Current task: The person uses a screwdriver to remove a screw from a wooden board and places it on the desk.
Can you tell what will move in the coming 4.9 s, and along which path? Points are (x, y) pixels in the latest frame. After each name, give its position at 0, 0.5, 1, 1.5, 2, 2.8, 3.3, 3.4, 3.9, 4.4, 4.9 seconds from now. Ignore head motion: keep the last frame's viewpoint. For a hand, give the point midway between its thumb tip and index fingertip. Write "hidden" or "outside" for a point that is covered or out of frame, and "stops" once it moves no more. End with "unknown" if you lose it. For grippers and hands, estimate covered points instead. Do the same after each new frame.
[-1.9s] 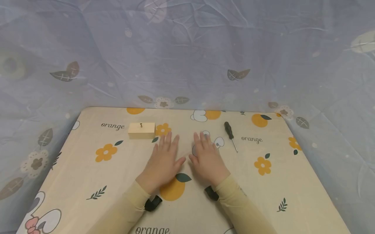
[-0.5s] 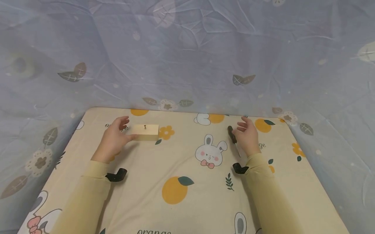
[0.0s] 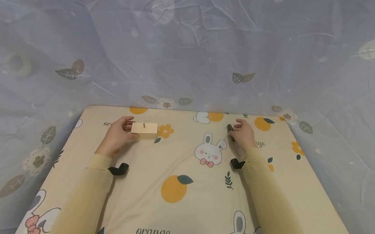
small wooden block: (144, 131) (145, 131) (146, 131) (167, 140) (186, 151) (193, 158) stops
black-handled screwdriver: (233, 136) (233, 136) (234, 133) (232, 126) (226, 119) (205, 130) (200, 137) stops
small dark screw: (144, 125) (144, 126) (146, 126) (167, 135) (186, 146) (194, 154) stops
left hand: (136, 126) (138, 127) (139, 130) (160, 139) (178, 150) (185, 157) stops
right hand: (233, 125) (230, 128) (233, 125) (231, 117) (227, 109) (207, 123) (202, 131) (201, 132) (200, 132) (199, 134) (196, 135)

